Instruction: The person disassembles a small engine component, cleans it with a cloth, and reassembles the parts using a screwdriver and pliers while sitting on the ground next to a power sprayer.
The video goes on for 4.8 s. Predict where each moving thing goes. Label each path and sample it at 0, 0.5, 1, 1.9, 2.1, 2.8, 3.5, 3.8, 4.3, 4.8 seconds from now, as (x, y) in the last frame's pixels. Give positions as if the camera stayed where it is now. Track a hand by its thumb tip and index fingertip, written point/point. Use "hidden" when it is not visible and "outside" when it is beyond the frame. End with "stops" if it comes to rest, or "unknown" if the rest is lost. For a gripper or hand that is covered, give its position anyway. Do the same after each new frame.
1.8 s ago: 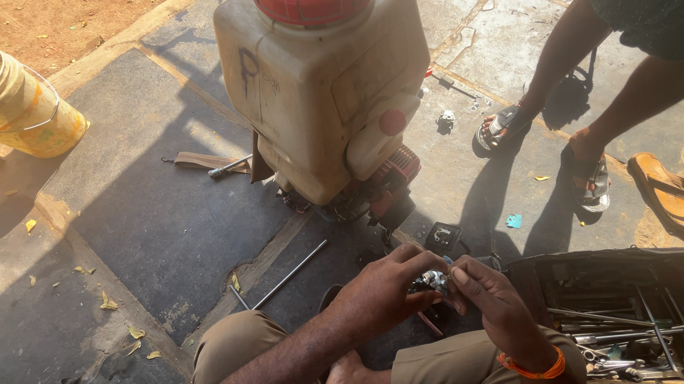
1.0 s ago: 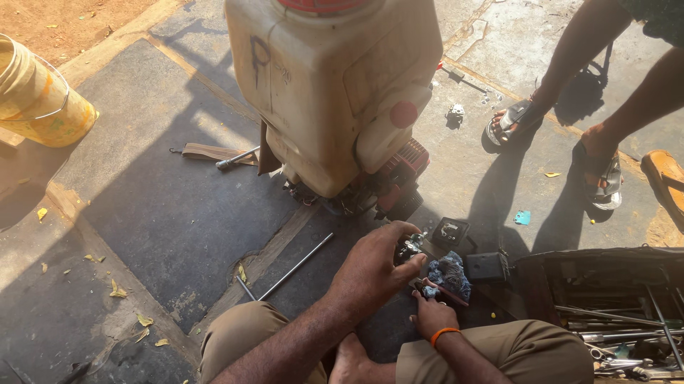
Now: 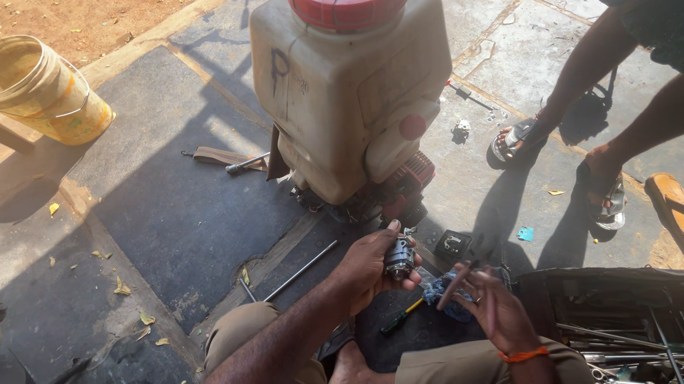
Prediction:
small metal carburetor: (400, 257) (405, 269) (410, 275) (390, 247) (389, 250) (362, 233) (387, 255) (391, 298) (396, 295) hidden
red-handled pliers: (467, 274) (453, 264) (452, 268) (422, 285) (430, 284) (441, 287) stops
small grey gasket plate: hidden hidden hidden hidden hidden hidden (647, 377) (475, 328) (432, 300) (408, 266)
left hand: (393, 223)/(411, 244) (409, 239)/(422, 265) (413, 242)/(426, 270) (384, 222)/(391, 230) (390, 224)/(386, 226) (356, 212)/(357, 210) (394, 256)/(383, 255) (396, 295)/(388, 294) (400, 292)/(396, 292) (383, 248)/(381, 255)
right hand: (480, 280)/(462, 278) (446, 282)/(449, 259) (449, 282)/(458, 268) (417, 302)/(425, 289) (436, 283)/(446, 276) unknown

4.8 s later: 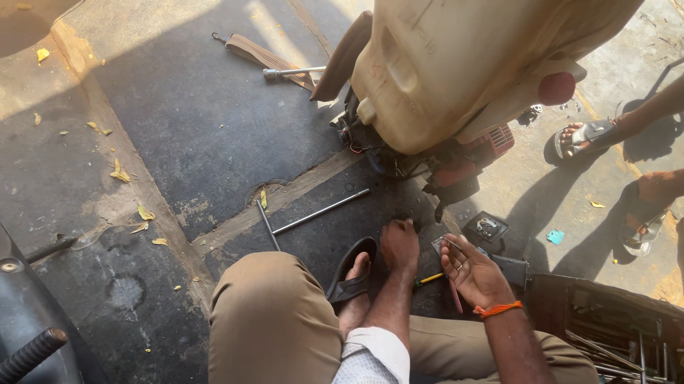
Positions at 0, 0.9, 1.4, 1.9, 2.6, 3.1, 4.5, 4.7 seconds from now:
small grey gasket plate: (442, 246) (421, 181) (416, 164) stops
left hand: (411, 219)/(403, 225) (417, 150)/(422, 146) (413, 146)/(419, 146) (408, 148)/(417, 149) (417, 159)/(424, 161) stops
right hand: (461, 239)/(448, 238) (435, 187)/(438, 183) (424, 169)/(428, 167) (418, 166)/(427, 163) (414, 163)/(430, 165) (416, 167)/(427, 165) (414, 162)/(423, 159) (417, 166)/(422, 159)

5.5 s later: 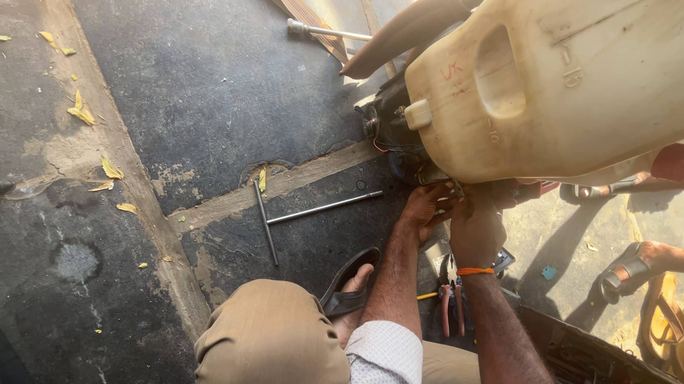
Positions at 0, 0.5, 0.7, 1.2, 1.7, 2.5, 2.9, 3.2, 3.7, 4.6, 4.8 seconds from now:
small metal carburetor: hidden hidden hidden hidden hidden (417, 319) (417, 319) (419, 322) (423, 327) (479, 237) (454, 198)
blue cleaning rag: hidden (467, 300) (467, 300) (467, 300) (467, 300) (483, 305) (456, 316) (464, 326) stops
left hand: (449, 183)/(453, 185) (449, 179)/(452, 186) (451, 178)/(453, 186) (458, 177)/(458, 186) (461, 178)/(461, 179) (433, 227)/(416, 222) (453, 295)/(444, 301) (425, 310)/(409, 297) (410, 321)/(389, 297) (466, 195)/(468, 205) (435, 179)/(432, 187)
right hand: (462, 200)/(471, 184) (462, 203)/(460, 180) (459, 203)/(460, 186) (465, 204)/(467, 197) (468, 192)/(483, 187) (478, 314)/(500, 309) (474, 334)/(481, 320) (471, 343)/(487, 325) (434, 351)/(455, 314) (534, 263)/(546, 237) outside

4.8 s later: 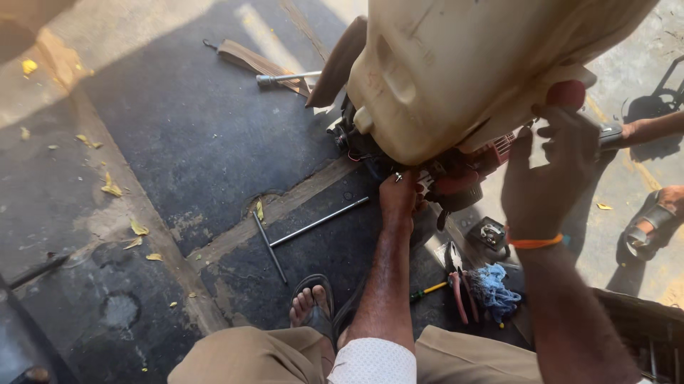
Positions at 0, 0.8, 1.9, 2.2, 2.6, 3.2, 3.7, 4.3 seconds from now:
small metal carburetor: (420, 182) hidden (436, 205) (405, 151) (455, 184) (467, 233) (422, 214) (437, 211)
yellow fuel hose: hidden hidden hidden hidden (476, 144) (459, 192) (454, 192) (456, 196)
left hand: (416, 174)/(418, 181) (428, 213)/(419, 221) (422, 218)/(413, 201) (413, 163)/(400, 167) (468, 174)/(452, 162) (470, 228)/(467, 211) (407, 189)/(421, 192) (418, 187)/(430, 195)
right hand: (526, 139)/(534, 126) (509, 162)/(518, 152) (514, 143)/(508, 132) (511, 134)/(518, 127) (512, 156)/(515, 147) (470, 224)/(464, 211) (490, 212)/(472, 200) (455, 229)/(455, 219)

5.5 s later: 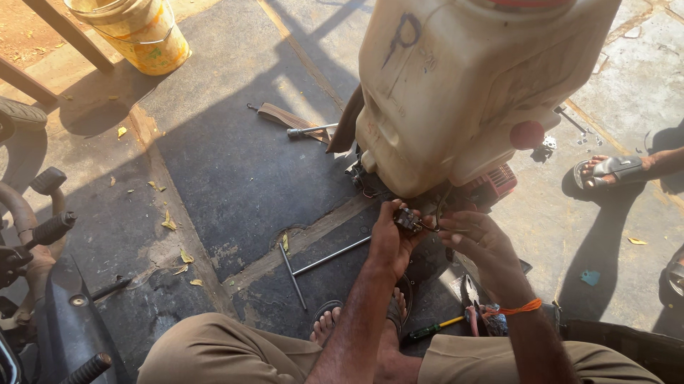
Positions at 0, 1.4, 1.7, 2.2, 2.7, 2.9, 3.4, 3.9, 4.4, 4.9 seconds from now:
small metal carburetor: (408, 221) (412, 235) (411, 225) (413, 225) (416, 227) (415, 231) (408, 244) (402, 252) (396, 249) (395, 247)
yellow fuel hose: (439, 206) (448, 208) (442, 207) (441, 207) (437, 207) (435, 210) (423, 219) (424, 216) (421, 227) (419, 227)
left hand: (396, 205)/(405, 210) (401, 217)/(410, 219) (397, 208)/(407, 213) (399, 208)/(409, 212) (405, 213)/(410, 214) (405, 214)/(412, 214) (408, 226)/(411, 227) (405, 236)/(403, 235) stops
right hand: (452, 240)/(453, 219) (436, 241)/(437, 235) (430, 242)/(433, 237) (432, 240)/(433, 234) (429, 238)/(430, 233) (427, 243)/(430, 239) (425, 255)/(425, 248) (412, 264)/(411, 254) (435, 295)/(440, 276) (418, 300)/(424, 280)

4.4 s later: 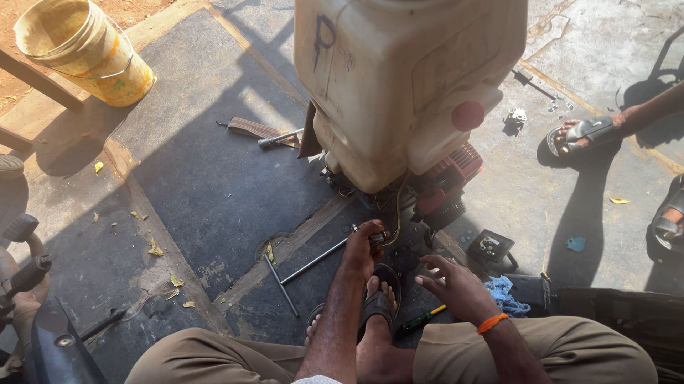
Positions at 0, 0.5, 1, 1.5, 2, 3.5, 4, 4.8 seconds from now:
left hand: (376, 227)/(377, 223) (378, 225)/(376, 223) (382, 224)/(378, 221) (382, 222)/(378, 220) (392, 225)/(395, 222) (391, 223)/(387, 222) (387, 220)/(381, 219) (384, 220)/(378, 223)
right hand: (415, 279)/(421, 259) (402, 286)/(408, 265) stops

